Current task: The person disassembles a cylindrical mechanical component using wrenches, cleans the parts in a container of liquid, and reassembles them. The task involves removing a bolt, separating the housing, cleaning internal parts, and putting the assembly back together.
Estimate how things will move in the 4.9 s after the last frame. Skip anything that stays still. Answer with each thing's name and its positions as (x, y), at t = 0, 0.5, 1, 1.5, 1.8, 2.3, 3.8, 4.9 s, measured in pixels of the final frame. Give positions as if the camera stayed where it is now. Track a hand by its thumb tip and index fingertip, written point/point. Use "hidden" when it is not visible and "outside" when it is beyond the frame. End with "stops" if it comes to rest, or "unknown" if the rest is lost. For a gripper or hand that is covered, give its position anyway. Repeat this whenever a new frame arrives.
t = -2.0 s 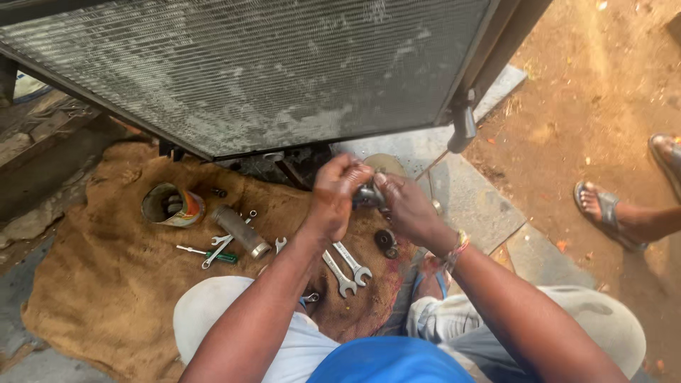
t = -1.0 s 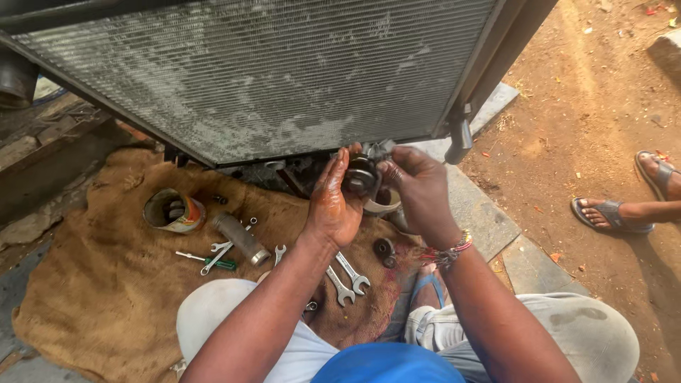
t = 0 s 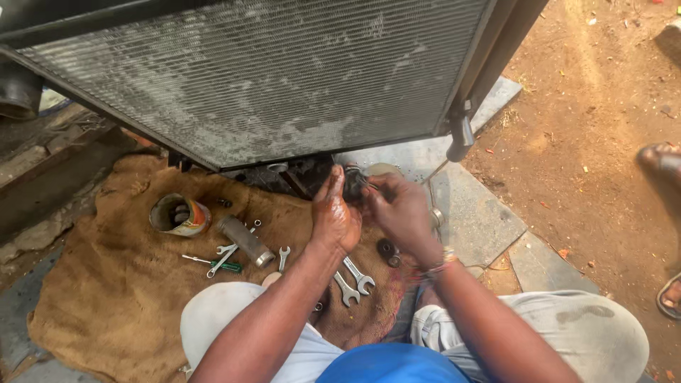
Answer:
black pulley with long bolt: (354, 183) (353, 191) (363, 195) (357, 197) (363, 198) (376, 199) (329, 232) (326, 226)
black pulley with metal sleeve: (386, 249) (386, 249) (386, 249) (386, 249) (386, 249) (386, 249) (386, 249) (390, 220)
small grey rag: (372, 188) (364, 174) (391, 180) (384, 184) (384, 183) (422, 183) (443, 178) (402, 204)
left hand: (338, 167)/(352, 165) (347, 173)/(358, 169) (351, 170)/(363, 172) (358, 162)/(358, 170) (362, 169)/(365, 181) (376, 178)/(375, 182) (340, 230)/(326, 224) (392, 209)/(402, 202)
right hand: (368, 186)/(368, 181) (366, 219)/(353, 208) (393, 182)/(390, 177) (390, 192)/(386, 182) (399, 203)/(385, 189) (426, 174)/(410, 175) (442, 189)/(438, 172) (410, 210)/(403, 192)

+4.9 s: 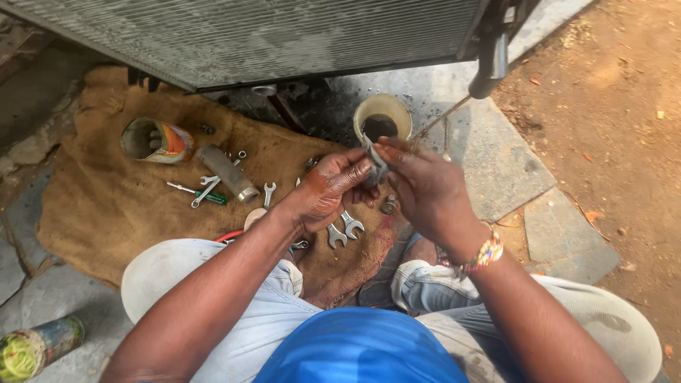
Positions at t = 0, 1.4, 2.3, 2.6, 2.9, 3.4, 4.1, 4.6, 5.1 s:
black pulley with metal sleeve: (367, 176) (364, 134) (267, 90) (257, 108) (231, 112) (252, 139) (261, 140) (252, 144) (261, 152)
small grey rag: (376, 161) (379, 111) (278, 130) (251, 83) (257, 127) (242, 161) (269, 140) (240, 145) (246, 139)
left hand: (368, 162)/(384, 153) (349, 124)/(360, 113) (265, 120)/(249, 56) (257, 138)/(234, 77) (215, 130)/(214, 81) (213, 91)/(249, 113) (215, 95)/(248, 109) (213, 91)/(250, 120) (227, 103)/(280, 103)
right hand: (386, 169)/(377, 144) (379, 128)/(383, 107) (282, 136)/(290, 133) (263, 103)/(253, 84) (263, 135)/(257, 117) (242, 179)/(242, 162) (268, 154)/(269, 136) (239, 181)/(223, 158) (270, 167)/(255, 142)

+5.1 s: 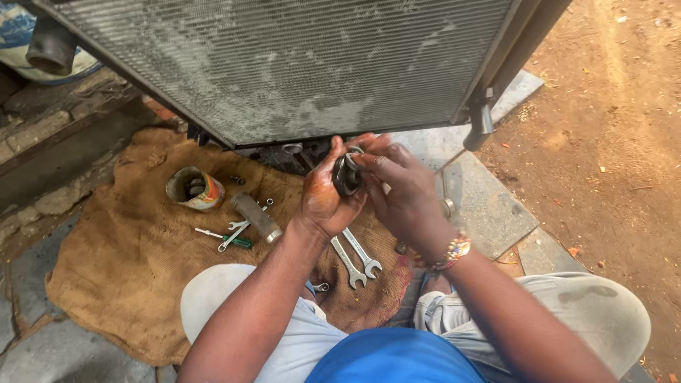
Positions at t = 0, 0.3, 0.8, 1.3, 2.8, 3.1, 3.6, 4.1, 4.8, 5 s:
black pulley with metal sleeve: (347, 174) (339, 171) (352, 178) (354, 183) (372, 189) (373, 177) (373, 170) (377, 180) (372, 175) (370, 182)
small grey rag: (355, 157) (349, 193) (353, 198) (357, 203) (380, 177) (402, 191) (378, 162) (404, 191) (403, 187) (390, 184)
left hand: (332, 139)/(368, 140) (322, 136)/(359, 142) (335, 139)/(368, 142) (341, 152)/(369, 162) (363, 163)/(383, 157) (361, 159)/(380, 151) (366, 160)/(386, 153) (363, 153)/(374, 155) (354, 159)/(367, 166) (356, 158)/(368, 167)
right hand: (367, 177)/(363, 159) (362, 199)/(358, 188) (366, 188)/(365, 180) (362, 224)/(360, 212) (372, 206)/(371, 185) (382, 195)/(381, 179) (375, 201)/(372, 188) (398, 197)/(397, 172) (394, 193)/(393, 178) (391, 191)/(388, 178)

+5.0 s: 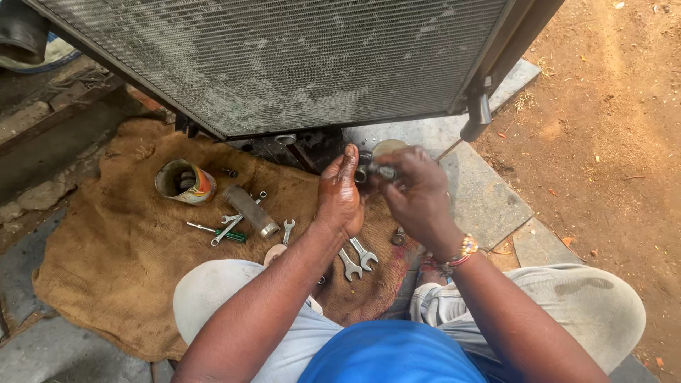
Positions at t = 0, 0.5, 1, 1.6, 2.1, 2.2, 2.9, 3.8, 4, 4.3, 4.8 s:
black pulley with metal sleeve: (363, 170) (358, 171) (369, 172) (371, 152) (389, 163) (392, 160) (398, 162) (403, 162) (401, 166) (383, 154) (398, 163)
small grey rag: (384, 172) (389, 182) (407, 166) (408, 164) (417, 174) (419, 172) (407, 195) hidden hidden hidden hidden
left hand: (348, 146)/(361, 155) (347, 146)/(359, 153) (356, 148)/(368, 153) (371, 151)/(369, 142) (384, 161)/(385, 149) (383, 159)/(386, 149) (397, 178)/(398, 158) (398, 178)/(397, 157) (396, 181)/(393, 161) (380, 161)/(377, 144) (394, 180)/(391, 153)
right hand: (385, 180)/(381, 166) (386, 190)/(383, 175) (400, 177)/(402, 162) (406, 172)/(404, 160) (398, 178)/(398, 157) (398, 179)/(399, 158) (397, 177)/(401, 189) (403, 181)/(407, 182) (404, 185)/(412, 169) (416, 178)/(408, 189) (416, 186)/(416, 162)

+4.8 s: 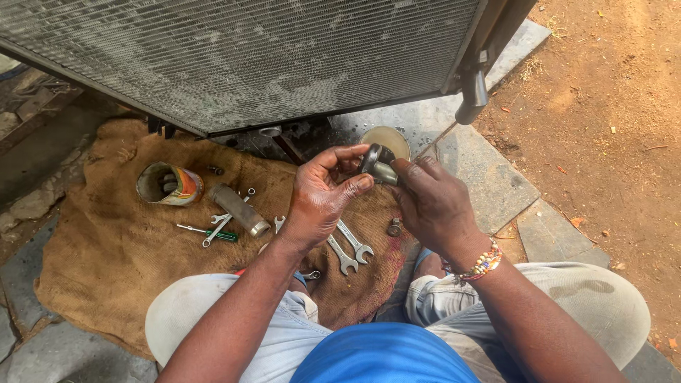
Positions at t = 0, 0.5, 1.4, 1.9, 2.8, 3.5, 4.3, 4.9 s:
black pulley with long bolt: hidden hidden (320, 200) (319, 195) (375, 158) (377, 194) (371, 196) (379, 204)
black pulley with metal sleeve: (376, 164) (378, 166) (354, 225) (354, 230) stops
small grey rag: hidden hidden (432, 166) (438, 149) (399, 165) (397, 179) (415, 172) (399, 200)
left hand: (372, 183)/(368, 152) (373, 184)/(371, 157) (358, 232)/(352, 223) (329, 203)/(306, 195) (359, 164)/(367, 149) (375, 174)/(389, 163) (370, 182)/(374, 178) (389, 209)/(384, 201)
right hand: (396, 189)/(394, 163) (392, 189)/(395, 172) (428, 161)/(427, 148) (441, 149)/(441, 133) (402, 168)/(398, 153) (403, 176)/(393, 164) (410, 179)/(403, 163) (395, 191)/(394, 202)

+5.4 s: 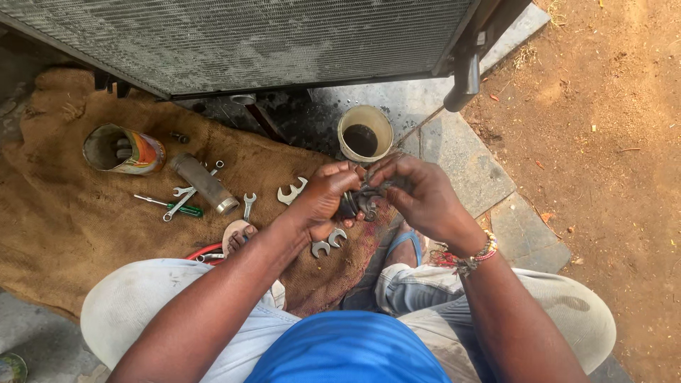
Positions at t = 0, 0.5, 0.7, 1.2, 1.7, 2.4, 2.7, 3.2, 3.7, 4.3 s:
black pulley with long bolt: (355, 203) (362, 190) (358, 189) (366, 187) (356, 186) (354, 185) (340, 168) (326, 163) (339, 166) (363, 166)
small grey rag: (376, 188) (418, 159) (437, 144) (397, 173) (386, 180) (374, 202) (376, 184) (346, 219) (366, 210) (379, 198)
left hand: (359, 181)/(363, 178) (359, 182)/(370, 169) (346, 179)/(386, 150) (360, 162)/(387, 138) (348, 148)/(369, 150) (340, 143)/(363, 152) (320, 131)/(334, 136) (300, 114)/(321, 121) (339, 132)/(336, 113) (369, 161)/(378, 136)
right hand: (383, 190)/(375, 183) (438, 135)/(428, 136) (457, 138)/(449, 119) (395, 177)/(398, 164) (392, 187)/(386, 174) (367, 208)/(359, 200) (382, 185)/(376, 179) (345, 209)/(342, 198) (350, 184)/(343, 170) (379, 170)/(364, 156)

